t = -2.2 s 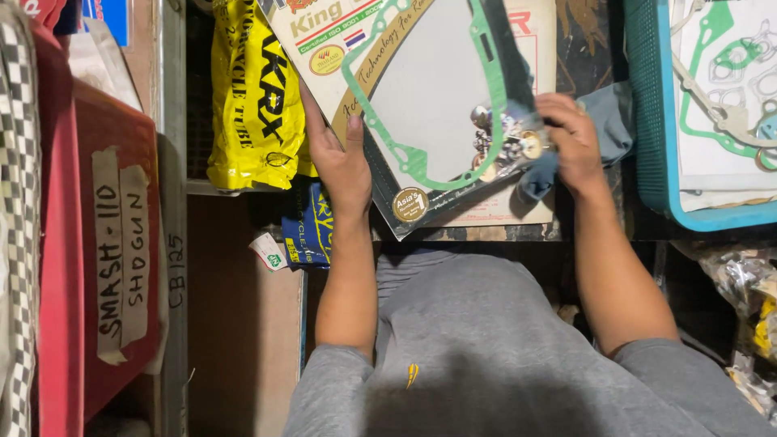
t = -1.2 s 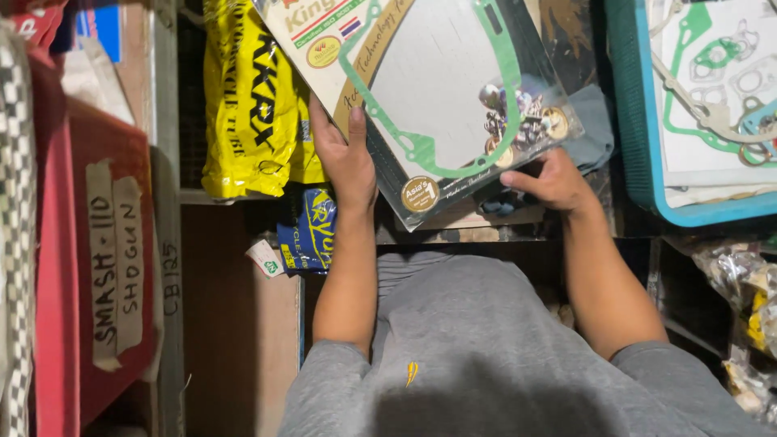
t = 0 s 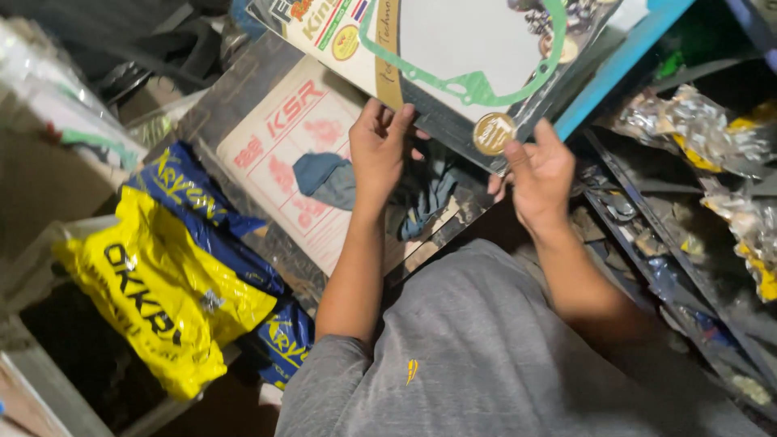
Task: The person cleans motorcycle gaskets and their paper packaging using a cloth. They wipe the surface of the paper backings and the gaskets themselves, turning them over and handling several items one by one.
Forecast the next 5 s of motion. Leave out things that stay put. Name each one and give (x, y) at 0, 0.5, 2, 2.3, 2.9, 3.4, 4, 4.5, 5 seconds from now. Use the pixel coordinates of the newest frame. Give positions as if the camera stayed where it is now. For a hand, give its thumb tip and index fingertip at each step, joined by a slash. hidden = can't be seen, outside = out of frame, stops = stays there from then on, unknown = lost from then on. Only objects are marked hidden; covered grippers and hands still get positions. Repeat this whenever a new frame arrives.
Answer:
packaged green gasket set: (461, 30) (502, 26) (501, 15) stops
blue-grey cloth: (395, 192) (395, 192) (416, 184) (426, 176) (391, 197) (351, 211) (374, 212) (391, 219) (392, 221)
KSR paper sheet with red motorcycle print: (316, 158) (316, 158) (316, 158) (316, 158) (316, 158) (316, 158) (316, 158) (331, 179) (323, 175)
left hand: (406, 108)/(404, 103) (447, 87)/(432, 88) (335, 193)/(330, 177) (350, 204)/(340, 183) (359, 220)/(339, 193) (388, 220)/(344, 187) (351, 222)/(345, 203) (381, 239)/(350, 192) (379, 237)/(347, 190)
right hand: (512, 139)/(520, 109) (531, 136)/(573, 109) (401, 206)/(385, 195) (415, 182)/(397, 175) (385, 216)/(355, 208) (380, 140)/(361, 136) (379, 230)/(347, 204) (391, 238)/(359, 219) (394, 238)/(364, 218)

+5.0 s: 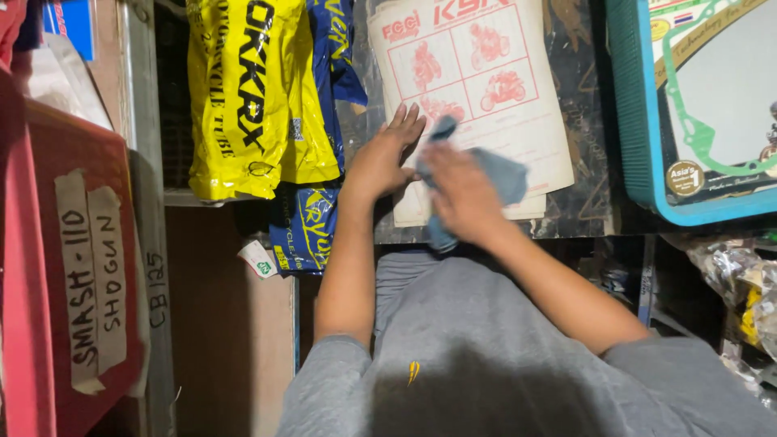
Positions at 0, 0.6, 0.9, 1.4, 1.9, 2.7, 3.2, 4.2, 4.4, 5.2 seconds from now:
blue-grey cloth: (471, 180) (490, 166) (481, 166) (463, 174) (436, 101) (489, 53) (524, 108) (518, 156) (518, 156) (475, 150)
KSR paper sheet with red motorcycle print: (476, 87) (468, 85) (471, 85) (468, 84) (458, 79) (443, 74) (464, 101) (470, 113) (470, 115) (483, 102)
left hand: (417, 181)/(425, 117) (416, 177)/(411, 106) (420, 178)/(383, 96) (406, 173)/(386, 100) (412, 173)/(390, 108) (405, 186)/(416, 105) (410, 188)/(426, 107) (417, 183)/(410, 131) (417, 199)/(413, 130) (412, 202)/(393, 107)
right hand: (432, 193)/(424, 155) (444, 176)/(454, 128) (437, 168)/(441, 131) (419, 193)/(411, 151) (392, 113)/(385, 75) (440, 48)/(455, 10) (474, 102)/(503, 61) (475, 154)/(488, 112) (478, 147)/(505, 109) (434, 153)/(438, 112)

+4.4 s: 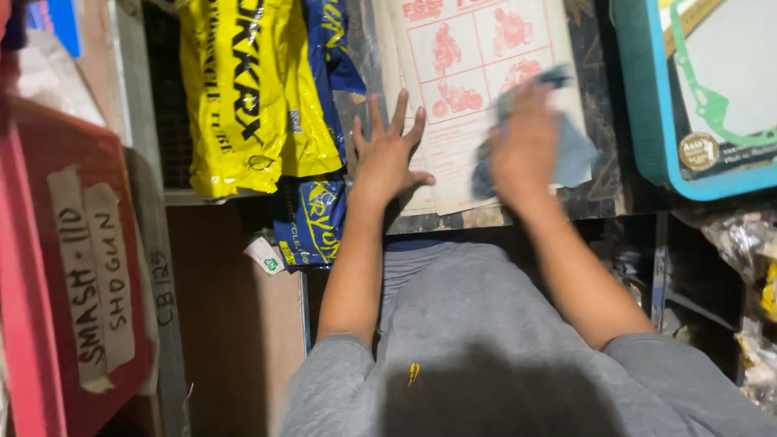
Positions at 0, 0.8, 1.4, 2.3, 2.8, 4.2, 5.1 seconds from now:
blue-grey cloth: (534, 136) (490, 132) (484, 129) (470, 89) (489, 53) (456, 69) (474, 128)
KSR paper sheet with red motorcycle print: (492, 91) (516, 77) (491, 82) (489, 88) (494, 92) (493, 77) (495, 88)
left hand: (431, 185)/(424, 115) (425, 189)/(403, 91) (429, 183)/(421, 96) (421, 147)/(429, 111) (438, 129)/(430, 121) (435, 144)/(426, 134) (429, 113)/(403, 74)
right hand: (492, 129)/(520, 88) (447, 137)/(450, 94) (434, 138)/(444, 88) (427, 98)/(424, 56) (446, 53)/(449, 9) (418, 90)/(403, 54) (439, 134)/(432, 94)

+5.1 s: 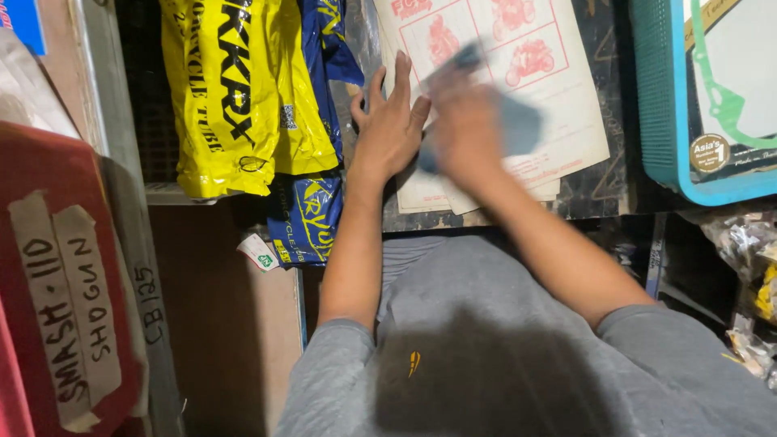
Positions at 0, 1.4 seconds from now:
blue-grey cloth: (476, 115) (583, 117)
left hand: (429, 100)/(401, 58) (434, 116)/(419, 70)
right hand: (439, 122)/(433, 80) (562, 109)/(585, 74)

